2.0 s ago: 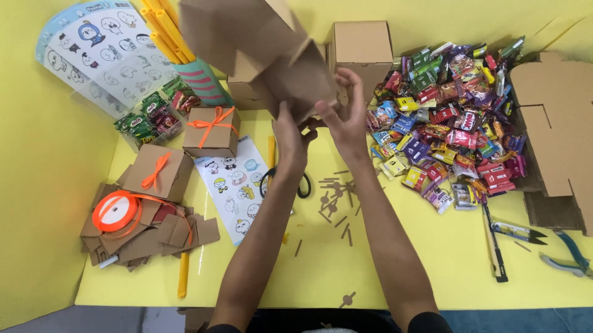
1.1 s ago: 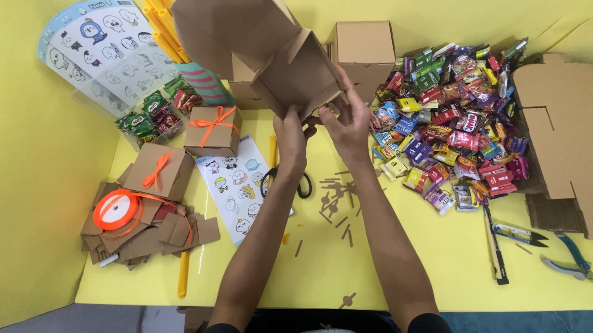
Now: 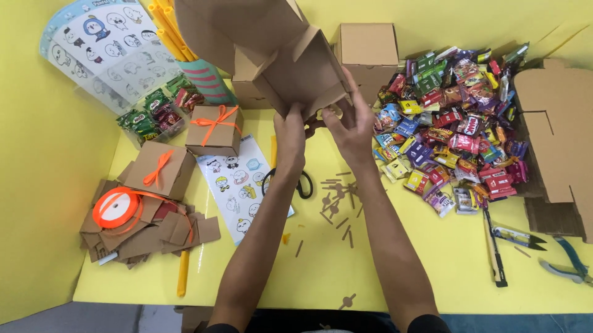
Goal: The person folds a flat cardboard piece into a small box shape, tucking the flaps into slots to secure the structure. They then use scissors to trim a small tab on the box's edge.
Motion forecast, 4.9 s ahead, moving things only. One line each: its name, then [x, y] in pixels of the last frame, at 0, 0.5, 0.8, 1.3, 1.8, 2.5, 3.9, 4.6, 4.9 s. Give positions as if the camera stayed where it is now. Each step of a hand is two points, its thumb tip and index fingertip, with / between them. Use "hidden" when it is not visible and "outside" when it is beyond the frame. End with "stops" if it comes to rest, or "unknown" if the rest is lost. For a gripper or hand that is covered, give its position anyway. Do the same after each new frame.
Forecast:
open brown cardboard box: [292, 61] [296, 62] [304, 60] [305, 61] [308, 62] [303, 60] [316, 70] [310, 71] [300, 64]
left hand: [305, 107]/[311, 97] [305, 108]/[314, 108] [308, 106]/[315, 109] [309, 105]/[314, 104] [308, 111]/[309, 97] [305, 104]/[305, 91] [302, 107]/[299, 87] [303, 111]/[303, 92] [297, 111]/[301, 97]

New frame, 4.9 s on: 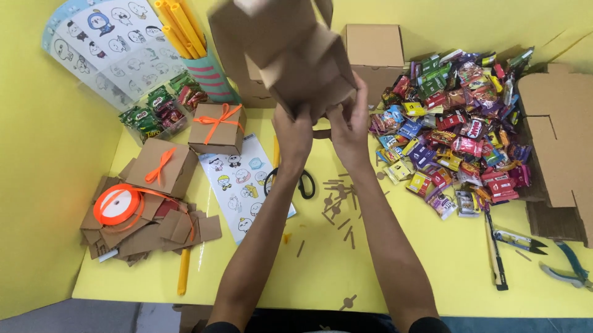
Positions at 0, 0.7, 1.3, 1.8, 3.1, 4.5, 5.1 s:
open brown cardboard box: [304, 63] [318, 65] [297, 62] [346, 83] [342, 120] [331, 119] [331, 119]
black-handled scissors: [286, 179] [286, 179] [286, 179] [286, 179] [286, 179] [286, 179] [293, 167]
yellow plastic straw: [276, 161] [276, 161] [276, 161] [276, 161] [276, 161] [276, 161] [268, 184]
left hand: [300, 110]/[304, 96] [303, 112]/[308, 100] [298, 98]/[296, 89] [322, 97]/[310, 71] [294, 96]/[315, 91] [292, 140]/[272, 145] [282, 138]/[275, 149]
right hand: [333, 104]/[348, 70] [338, 108]/[352, 88] [344, 94]/[344, 83] [382, 80]/[386, 76] [386, 102]/[361, 101] [359, 84]/[352, 107] [338, 98]/[336, 119]

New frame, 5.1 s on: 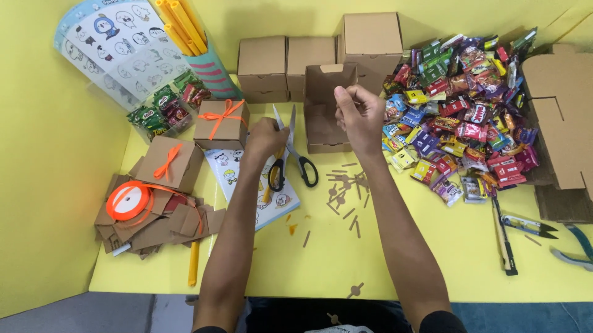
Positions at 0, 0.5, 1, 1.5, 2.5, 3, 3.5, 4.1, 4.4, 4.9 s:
black-handled scissors: [290, 148] [268, 117] [289, 117] [331, 110] [331, 115] [341, 132] [340, 126] [338, 129] [343, 133] [342, 141]
yellow plastic straw: [272, 176] [261, 95] [289, 117] [290, 119] [266, 143] [313, 98] [293, 122] [294, 127] [294, 135] [292, 141]
left hand: [285, 132]/[279, 142] [265, 97]/[269, 103] [296, 94]/[296, 95] [316, 121]/[291, 112] [293, 101]/[296, 104] [311, 103]/[317, 110] [322, 115]/[328, 118] [321, 126]/[323, 137] [320, 133]/[319, 145] [319, 138]/[316, 150]
right hand: [338, 87]/[336, 108] [286, 137]/[305, 140] [300, 138]/[311, 145] [343, 115]/[326, 120] [337, 159]/[329, 120] [332, 169]/[330, 138] [342, 161]/[329, 154] [330, 165]/[340, 176] [327, 156]/[336, 175] [325, 161]/[334, 180]

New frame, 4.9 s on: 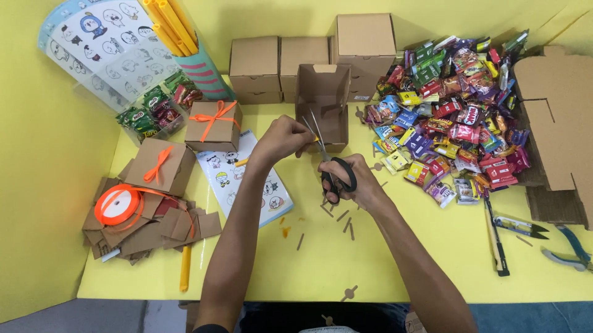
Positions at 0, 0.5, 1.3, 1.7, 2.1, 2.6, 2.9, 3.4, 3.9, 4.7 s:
yellow plastic straw: [276, 151] [303, 125] [275, 145] [275, 145] [275, 146] [275, 147] [276, 149] [298, 126] [273, 146] [268, 152]
left hand: [311, 140]/[308, 152] [303, 126]/[307, 134] [307, 132]/[313, 138] [307, 133]/[312, 143] [308, 134]/[307, 147] [311, 136]/[308, 149] [312, 139]/[310, 150] [297, 127]/[303, 131] [304, 133]/[310, 135] [303, 141]/[306, 147]

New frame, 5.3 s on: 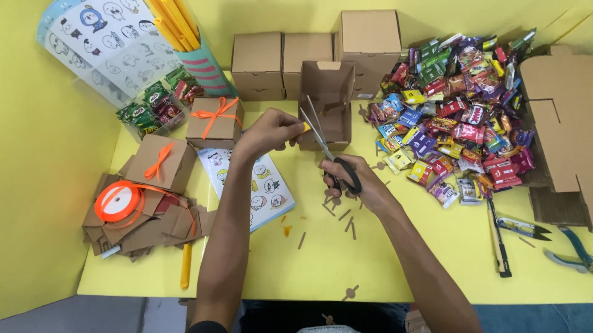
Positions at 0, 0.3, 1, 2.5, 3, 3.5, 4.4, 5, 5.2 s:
black-handled scissors: [324, 147] [324, 147] [325, 150] [324, 146] [327, 147] [326, 146] [319, 159] [294, 155] [297, 163]
yellow plastic straw: [302, 129] [306, 132] [315, 132] [309, 130] [319, 133] [306, 140] [271, 139] [273, 128] [273, 123]
left hand: [301, 129]/[305, 134] [307, 131]/[309, 133] [309, 132]/[315, 133] [305, 131]/[310, 131] [311, 131]/[316, 132] [312, 134]/[317, 138] [271, 98]/[271, 103] [283, 107]/[284, 106] [314, 124]/[318, 125]
right hand: [317, 160]/[327, 176] [315, 164]/[328, 179] [316, 166]/[331, 182] [315, 164]/[327, 176] [319, 164]/[333, 179] [318, 162]/[329, 177] [316, 182]/[321, 192] [296, 179]/[303, 184] [304, 179]/[306, 184]

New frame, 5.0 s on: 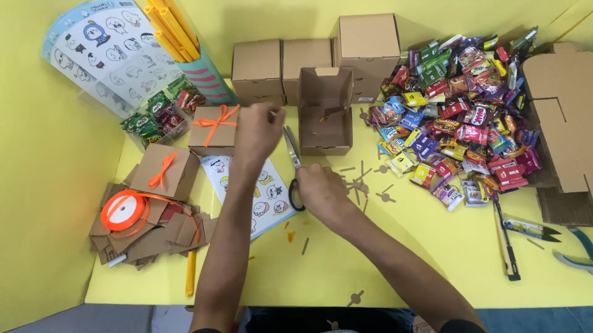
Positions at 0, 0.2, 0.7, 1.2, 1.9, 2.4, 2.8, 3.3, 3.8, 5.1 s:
left hand: [283, 114]/[284, 113] [315, 130]/[319, 130] [327, 124]/[339, 122] [328, 128]/[328, 129] [308, 131]/[309, 132] [300, 138]/[300, 133] stops
right hand: [298, 184]/[305, 189] [306, 184]/[308, 189] [349, 129]/[338, 119] [349, 134]/[342, 131] [344, 128]/[337, 122] [333, 127]/[331, 130] [331, 124]/[329, 129] [330, 122]/[324, 120] [330, 154]/[326, 156] [329, 148]/[325, 149]

